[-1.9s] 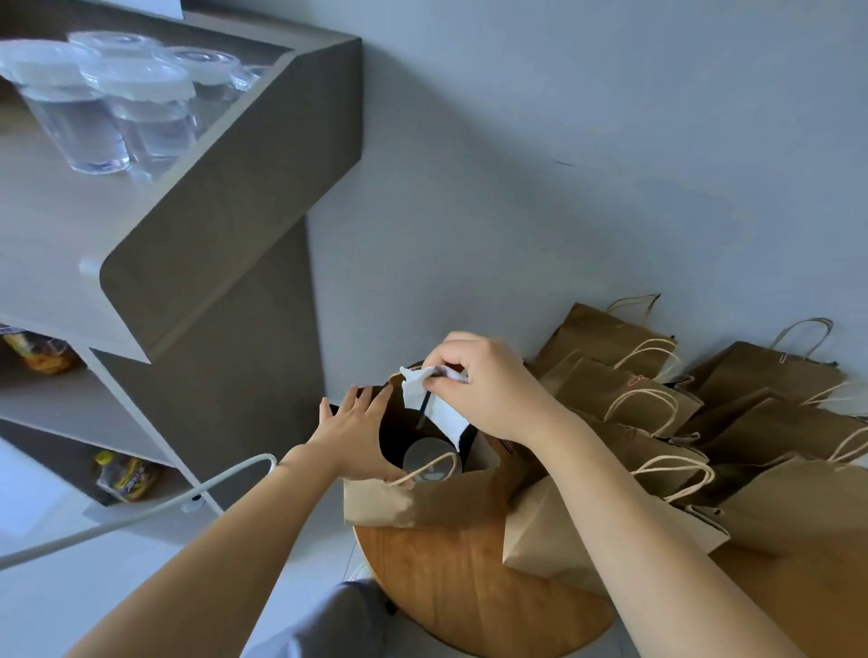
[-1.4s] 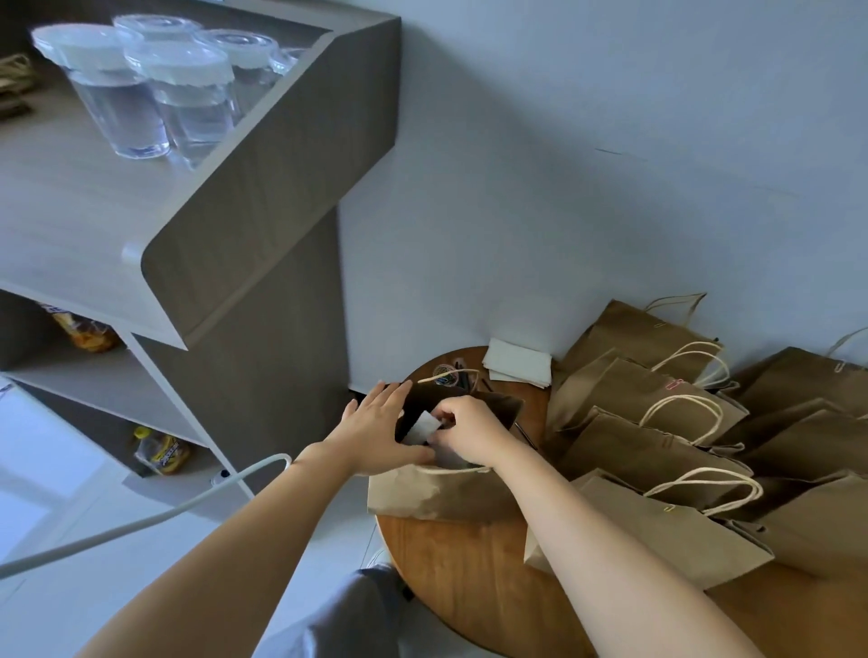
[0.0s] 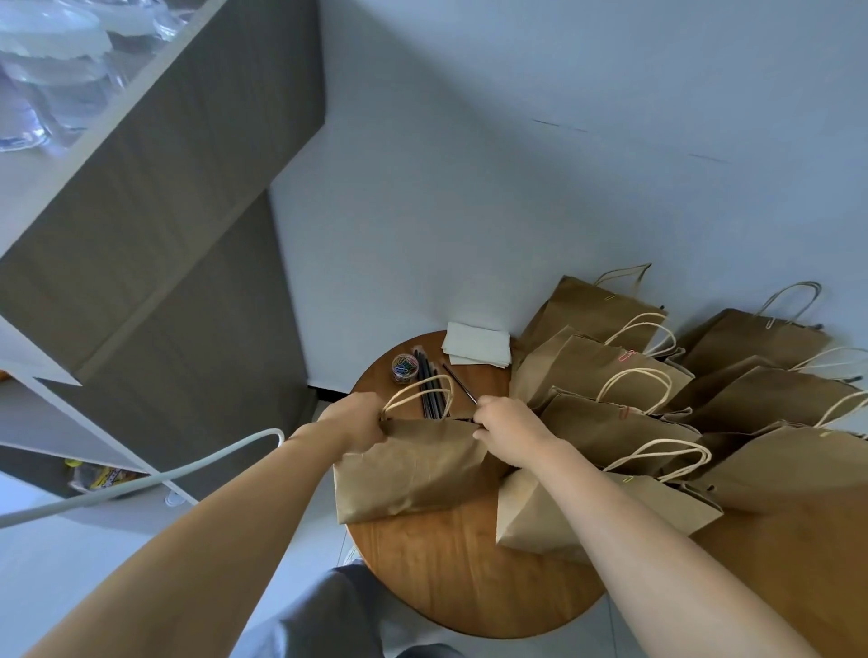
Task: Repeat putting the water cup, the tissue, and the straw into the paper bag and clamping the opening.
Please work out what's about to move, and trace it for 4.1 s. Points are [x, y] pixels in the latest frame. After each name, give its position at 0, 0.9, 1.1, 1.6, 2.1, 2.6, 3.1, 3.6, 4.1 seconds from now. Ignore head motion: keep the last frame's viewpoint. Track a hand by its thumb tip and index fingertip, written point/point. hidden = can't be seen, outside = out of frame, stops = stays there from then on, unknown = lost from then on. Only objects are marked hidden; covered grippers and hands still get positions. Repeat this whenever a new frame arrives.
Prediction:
small white paper clip: hidden hidden hidden hidden hidden hidden [405, 344] [447, 359] [439, 467]
left hand: [375, 431]/[373, 432] [394, 361]/[403, 370] [394, 358]/[401, 358] [384, 367]/[387, 377] [386, 372]/[389, 379] [387, 376]/[389, 378] [394, 367]/[394, 375] [372, 384]/[397, 370] [369, 453]/[392, 387]
right hand: [472, 424]/[479, 429] [442, 364]/[442, 370] [416, 362]/[417, 374] [405, 367]/[398, 374] [416, 361]/[411, 359] [408, 361]/[408, 368] [403, 346]/[398, 345] [447, 350]/[442, 354] [438, 451]/[435, 462]

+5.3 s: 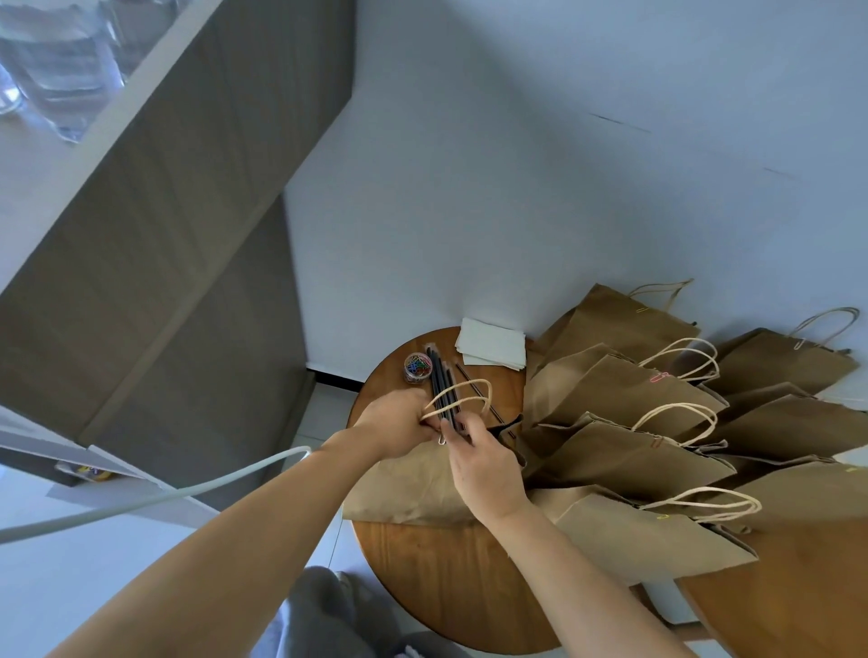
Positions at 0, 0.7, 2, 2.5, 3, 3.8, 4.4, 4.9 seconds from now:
brown paper bag with handles: [414, 480] [430, 475] outside [805, 588] [800, 563] [815, 547] stops
small white paper clip: [442, 437] [713, 532] [713, 532] [713, 532] [713, 532] [713, 532] hidden hidden
left hand: [437, 433]/[431, 429] [427, 426]/[408, 432] outside [867, 558]/[850, 566] [850, 535]/[838, 543] outside outside outside
right hand: [442, 446]/[441, 433] [489, 449]/[504, 453] outside outside outside outside outside outside

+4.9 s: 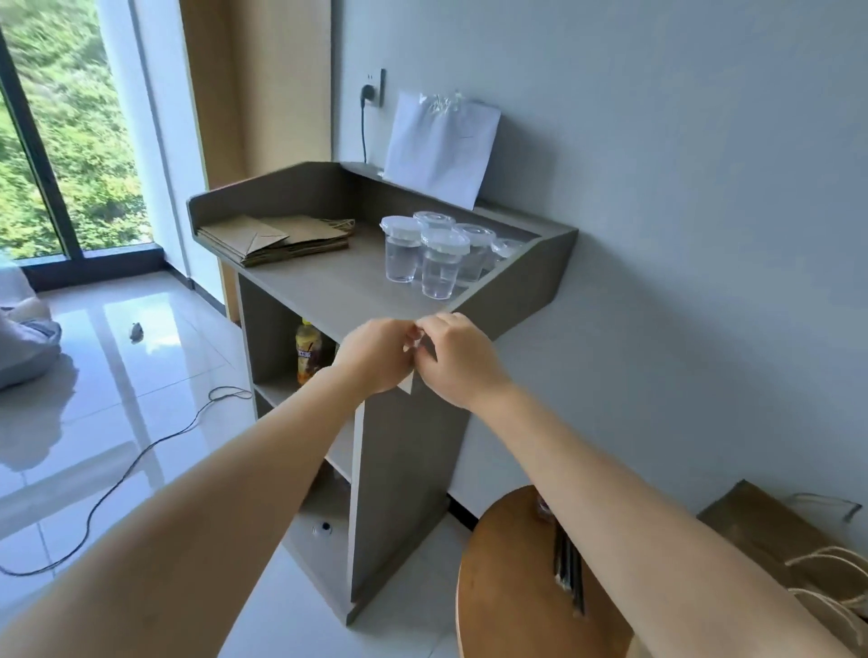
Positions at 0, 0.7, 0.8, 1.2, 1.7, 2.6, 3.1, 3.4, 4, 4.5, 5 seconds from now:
brown paper bag with handles: [271, 232] [242, 210] [243, 209] [242, 210] [266, 217] [276, 277] [280, 254] [320, 270] [378, 337] [442, 378] [493, 434]
left hand: [402, 344]/[413, 342] [276, 241]/[273, 230] [275, 238]/[270, 223] [260, 229]/[255, 240] [295, 224]/[292, 236] [267, 246]/[275, 233] [246, 172]/[302, 237] [285, 216]/[348, 266] [347, 313]/[348, 331] [366, 322]/[384, 328] [418, 371]/[426, 380]
right hand: [421, 339]/[421, 336] [314, 255]/[322, 256] [306, 249]/[313, 251] [290, 239]/[296, 245] [303, 236]/[306, 221] [280, 190]/[364, 247] [238, 212]/[339, 212] [264, 211]/[356, 233] [367, 331]/[343, 317] [452, 420]/[472, 422] [493, 473]/[516, 475]

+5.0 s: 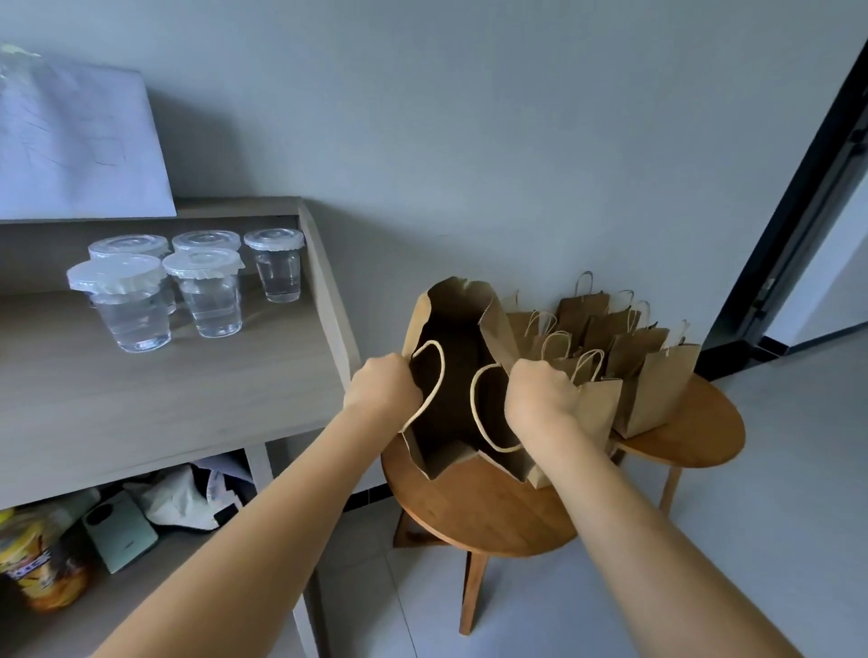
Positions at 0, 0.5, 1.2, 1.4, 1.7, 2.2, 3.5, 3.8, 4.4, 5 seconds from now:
brown paper bag with handles: [458, 383] [470, 431] [458, 467] [462, 473] stops
clear lidded water cup: [210, 292] [210, 292] [210, 292] [210, 292] [210, 292] [210, 292] [222, 318] [248, 369] [496, 379] [526, 358]
left hand: [395, 385]/[401, 388] [428, 410]/[432, 415] [435, 422]/[435, 431] [448, 387]/[442, 409] [446, 344]/[445, 353] [281, 305]/[289, 305] [253, 330]/[208, 315] [283, 387]/[233, 372] [530, 408]/[491, 369] [483, 430]/[491, 431]
right hand: [531, 386]/[527, 379] [514, 404]/[512, 404] [481, 421]/[485, 420] [487, 388]/[488, 393] [469, 357]/[472, 365] [313, 297]/[305, 295] [189, 309]/[207, 277] [212, 372]/[221, 305] [487, 383]/[467, 325] [520, 355]/[510, 314]

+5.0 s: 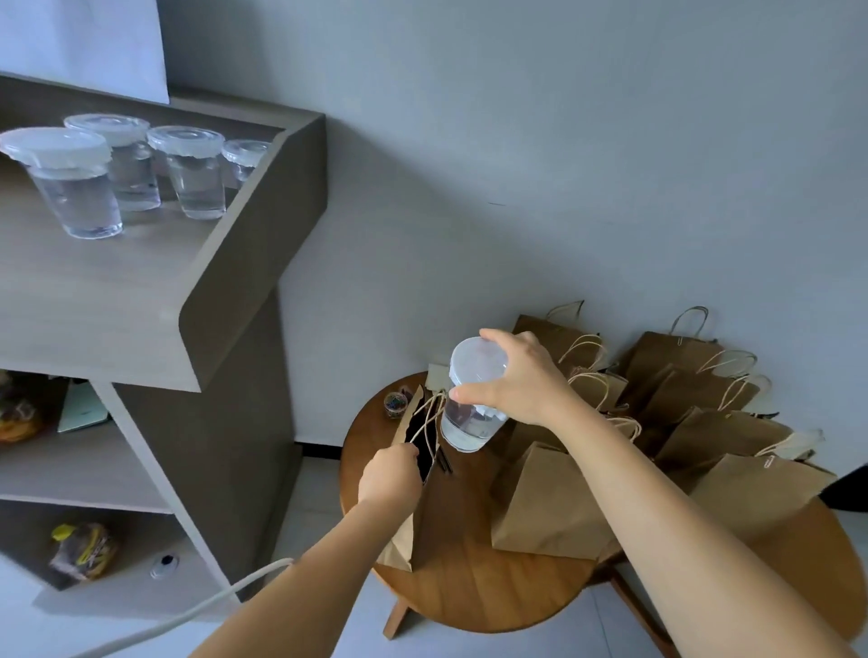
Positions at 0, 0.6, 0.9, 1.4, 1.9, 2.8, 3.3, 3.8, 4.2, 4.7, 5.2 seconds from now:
brown paper bag with handles: [411, 482] [414, 474] [411, 456] [400, 449] [402, 451] [385, 445] [392, 455] [412, 469] [410, 458] [417, 466] [412, 467]
clear lidded water cup: [476, 393] [457, 336] [452, 344] [457, 352] [436, 382] [402, 406] [390, 413] [436, 420] [407, 413] [423, 446] [400, 451]
left hand: [401, 459]/[416, 463] [422, 428]/[415, 448] [424, 423]/[409, 425] [446, 455]/[387, 400] [429, 467]/[391, 395] [363, 412]/[373, 390] [375, 414]/[379, 411] [381, 443]/[380, 397] [396, 465]/[393, 396] [384, 448]/[384, 400] [387, 469]/[380, 400]
right hand: [452, 387]/[479, 325] [437, 335]/[459, 286] [435, 346]/[450, 298] [441, 356]/[448, 307] [420, 394]/[424, 345] [403, 431]/[382, 377] [395, 434]/[383, 386] [428, 438]/[417, 398] [401, 436]/[398, 385] [421, 468]/[414, 417] [397, 478]/[396, 422]

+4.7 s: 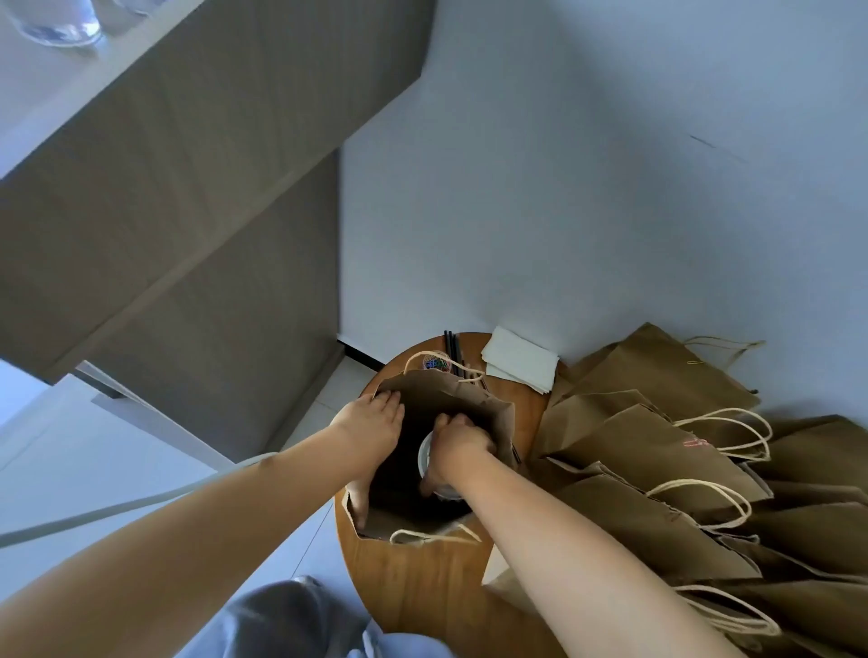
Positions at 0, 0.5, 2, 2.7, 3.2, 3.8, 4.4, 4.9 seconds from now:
clear lidded water cup: [438, 464] [410, 453] hidden hidden hidden [433, 452] stops
white tissue: hidden hidden [523, 348] [490, 338] [463, 355] [534, 326] [596, 368] [525, 442]
black straw: [506, 436] [506, 436] [506, 436] [506, 436] [482, 412] [522, 334] [582, 357] [523, 416]
left hand: [380, 461]/[407, 392] [371, 498]/[403, 389] [481, 344]/[479, 350] [488, 355]/[486, 342] [464, 340]/[464, 335] [528, 330]/[545, 323] [575, 379]/[579, 368] [441, 462]/[439, 420]
right hand: [425, 491]/[443, 413] [393, 484]/[422, 407] [501, 354]/[498, 358] [503, 338]/[507, 337] [495, 399]/[488, 402] [529, 311]/[534, 308] [600, 348]/[605, 350] [534, 414]/[534, 403]

